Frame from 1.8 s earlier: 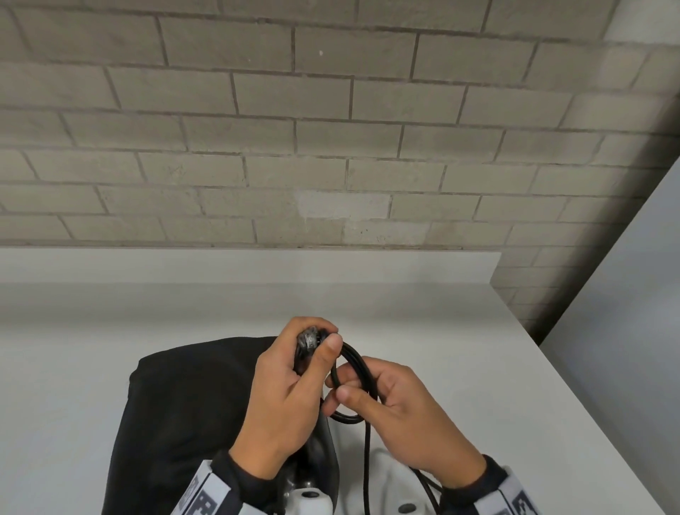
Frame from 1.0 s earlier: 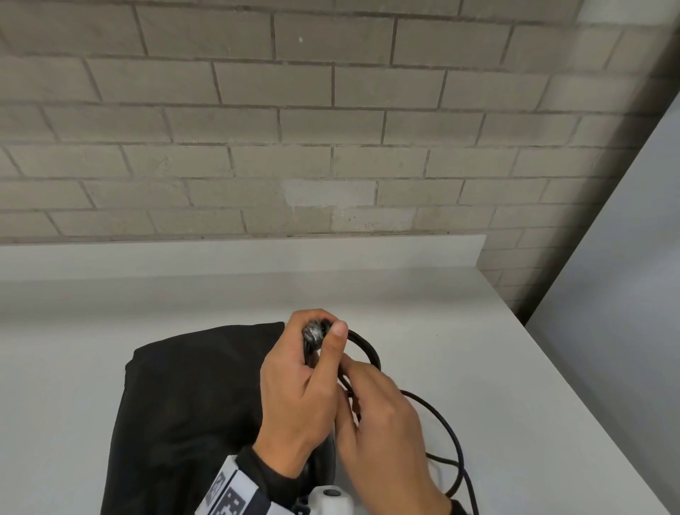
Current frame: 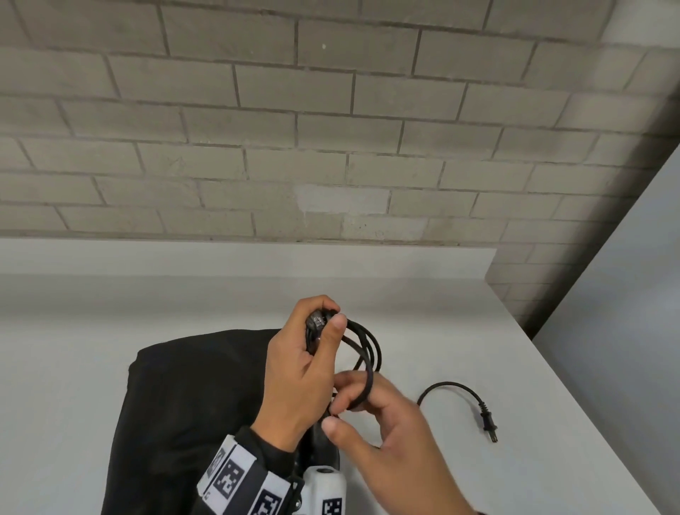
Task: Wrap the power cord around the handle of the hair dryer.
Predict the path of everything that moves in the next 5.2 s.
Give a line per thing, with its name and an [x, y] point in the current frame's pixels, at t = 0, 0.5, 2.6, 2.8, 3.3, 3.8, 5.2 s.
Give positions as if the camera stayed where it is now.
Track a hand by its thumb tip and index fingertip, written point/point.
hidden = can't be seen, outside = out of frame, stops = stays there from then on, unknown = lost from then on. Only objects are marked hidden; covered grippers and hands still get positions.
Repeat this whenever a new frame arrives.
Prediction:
black hair dryer: [322, 446] [319, 440] hidden hidden [322, 414] [326, 418] [337, 425]
black power cord: [361, 359] [359, 364] hidden hidden [347, 344] [356, 350] [388, 370]
right hand: [328, 425]/[336, 413] [408, 470]/[385, 446] unknown

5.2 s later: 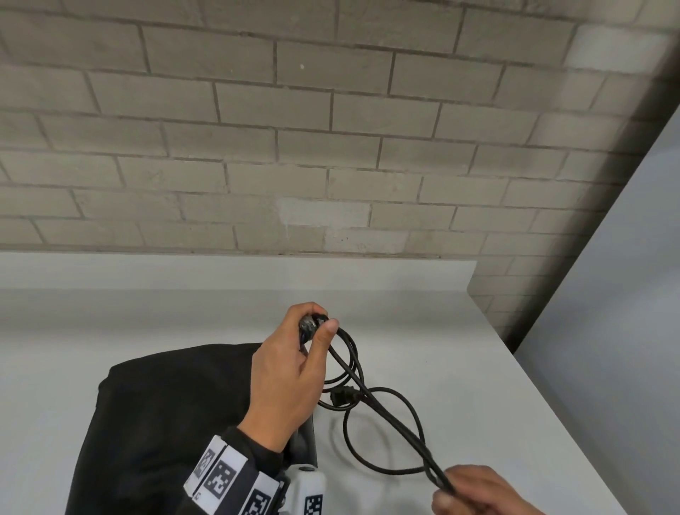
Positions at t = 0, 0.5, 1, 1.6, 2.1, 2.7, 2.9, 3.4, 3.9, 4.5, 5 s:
black hair dryer: [302, 442] [302, 441] [292, 430] [292, 436] [305, 441] [300, 435] [302, 433] [300, 430] [298, 428] [307, 422] [313, 426]
black power cord: [356, 384] [357, 377] [332, 372] [330, 364] [347, 370] [337, 360] [335, 361] [335, 350] [329, 352] [336, 341] [350, 333]
left hand: [332, 324]/[327, 318] [329, 323]/[323, 318] [304, 318]/[302, 315] [310, 319]/[308, 316] [344, 355]/[330, 333] [318, 332]/[313, 327] [314, 328]/[312, 324] [314, 317]/[311, 317] [309, 316]/[306, 313] [324, 309]/[326, 287] [334, 315]/[329, 311]
right hand: [432, 490]/[433, 474] [415, 472]/[417, 465] [445, 461]/[422, 474] [358, 390]/[351, 383] [349, 289]/[343, 292] [313, 377]/[314, 359] [321, 377]/[316, 370] [330, 366]/[334, 352] [332, 350]/[328, 357] [353, 333]/[339, 358] [333, 351]/[335, 370]

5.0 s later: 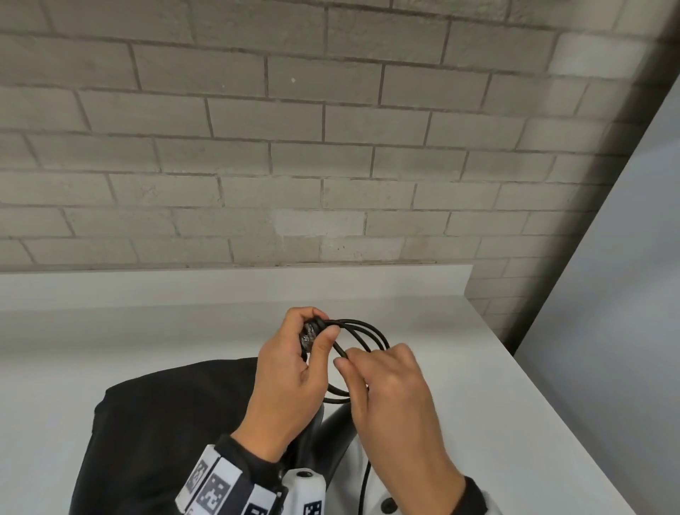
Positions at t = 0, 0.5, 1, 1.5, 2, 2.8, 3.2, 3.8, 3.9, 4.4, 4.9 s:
black hair dryer: [320, 444] [326, 449] [323, 444] [320, 438] [312, 432] [317, 439] [309, 437] [315, 439] [315, 439] [312, 433] [319, 435]
black power cord: [353, 345] [353, 370] [355, 359] [343, 361] [336, 359] [350, 372] [342, 367] [352, 372] [352, 374] [344, 367] [353, 369]
left hand: [336, 329]/[330, 324] [329, 330]/[328, 323] [323, 321]/[323, 321] [306, 311]/[305, 314] [297, 308]/[299, 312] [324, 314]/[320, 320] [307, 313]/[309, 315] [324, 318]/[323, 321] [328, 318]/[326, 323] [310, 315]/[311, 317] [322, 318]/[324, 323]
right hand: [337, 365]/[339, 384] [358, 332]/[346, 353] [333, 394]/[332, 392] [389, 422]/[366, 405] [392, 506]/[388, 479] [346, 429]/[353, 427] [340, 471]/[343, 487] [377, 486]/[376, 449] [342, 430]/[335, 432] [409, 471]/[420, 508] [363, 429]/[383, 388]

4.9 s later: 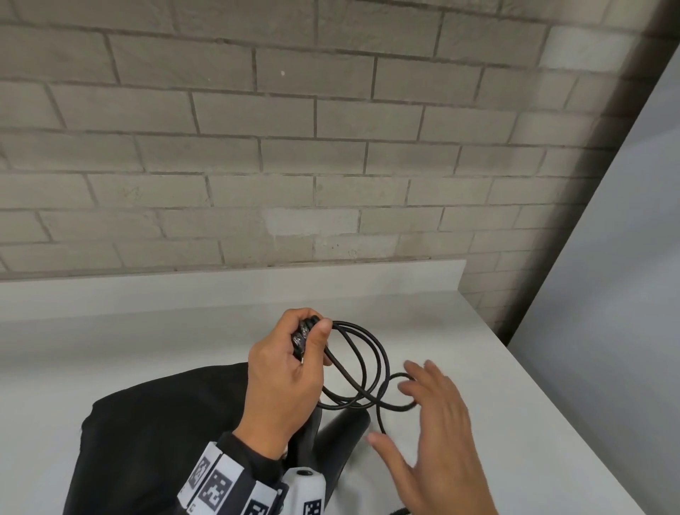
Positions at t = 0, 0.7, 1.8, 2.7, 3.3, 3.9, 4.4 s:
black hair dryer: [327, 446] [334, 461] [337, 459] [343, 458] [337, 453] [334, 444] [335, 445]
left hand: [325, 323]/[326, 328] [370, 366]/[345, 341] [339, 322]/[336, 326] [338, 327]/[337, 318] [334, 324]/[330, 316] [324, 320]/[322, 315] [324, 320]/[322, 317]
right hand: [370, 435]/[389, 391] [369, 290]/[373, 297] [347, 390]/[358, 359] [384, 355]/[373, 371] [411, 393]/[378, 397] outside [437, 501]/outside

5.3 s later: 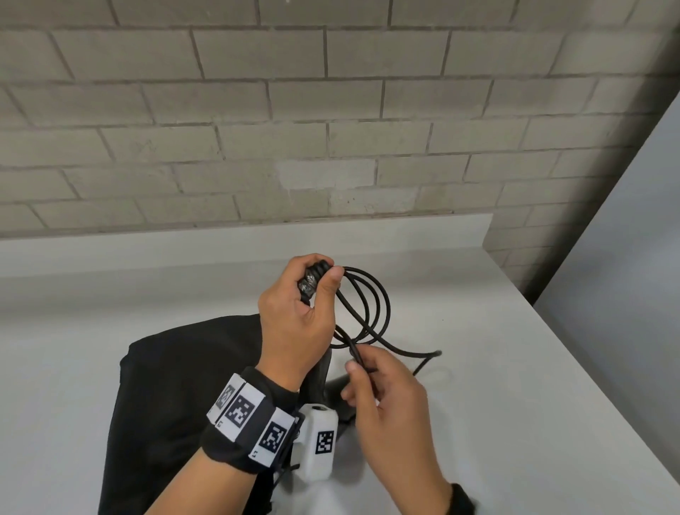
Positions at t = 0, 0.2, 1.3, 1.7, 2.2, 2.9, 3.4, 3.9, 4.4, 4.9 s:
black hair dryer: [329, 393] [334, 392] [344, 396] [347, 405] [352, 419] [351, 410] [350, 402] [344, 403] [336, 392] [334, 396]
black power cord: [361, 321] [361, 319] [373, 326] [391, 339] [393, 346] [383, 325] [371, 299] [370, 312] [372, 311] [365, 315]
left hand: [334, 266]/[330, 261] [331, 266]/[328, 261] [344, 276]/[341, 271] [393, 320]/[364, 289] [378, 308]/[366, 291] [361, 286]/[354, 272] [357, 276]/[344, 268] [355, 274]/[350, 259] [349, 277]/[341, 259] [322, 258]/[318, 248]
right hand: [349, 363]/[344, 355] [382, 378]/[377, 369] [385, 370]/[387, 346] [402, 267]/[399, 262] [393, 269]/[385, 272] [363, 333]/[362, 316] [362, 319]/[356, 310] [394, 291]/[381, 303] [420, 314]/[411, 310] [450, 346]/[437, 378]

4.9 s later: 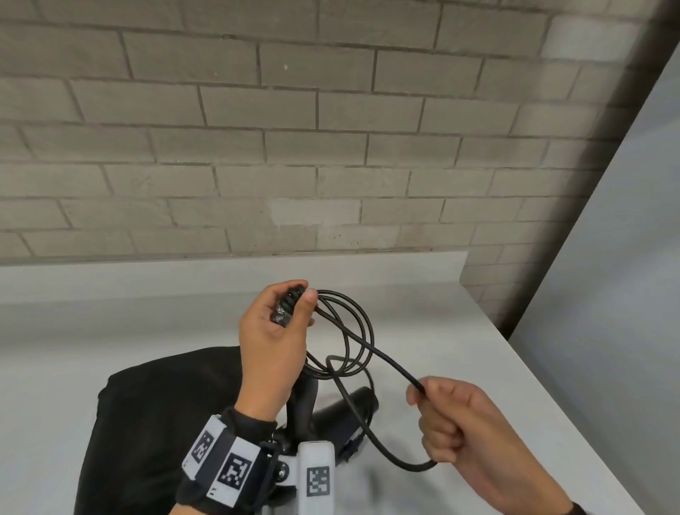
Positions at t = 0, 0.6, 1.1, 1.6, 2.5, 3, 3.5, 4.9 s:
black hair dryer: [319, 423] [324, 410] [325, 421] [327, 419] [333, 421] [338, 429] stops
black power cord: [348, 345] [355, 339] [366, 342] [363, 336] [369, 342] [380, 358] [371, 347] [361, 341]
left hand: [311, 291]/[307, 282] [321, 292]/[316, 284] [339, 300]/[329, 290] [328, 300]/[319, 290] [344, 309]/[336, 296] [371, 332]/[360, 316] [349, 314]/[338, 304] [348, 304]/[342, 295]
right hand: [424, 373]/[414, 404] [453, 405]/[461, 397] [340, 399]/[334, 410] [454, 411]/[451, 436] [396, 332]/[394, 330] [370, 274]/[367, 274] [352, 351]/[351, 333] [367, 365]/[373, 362]

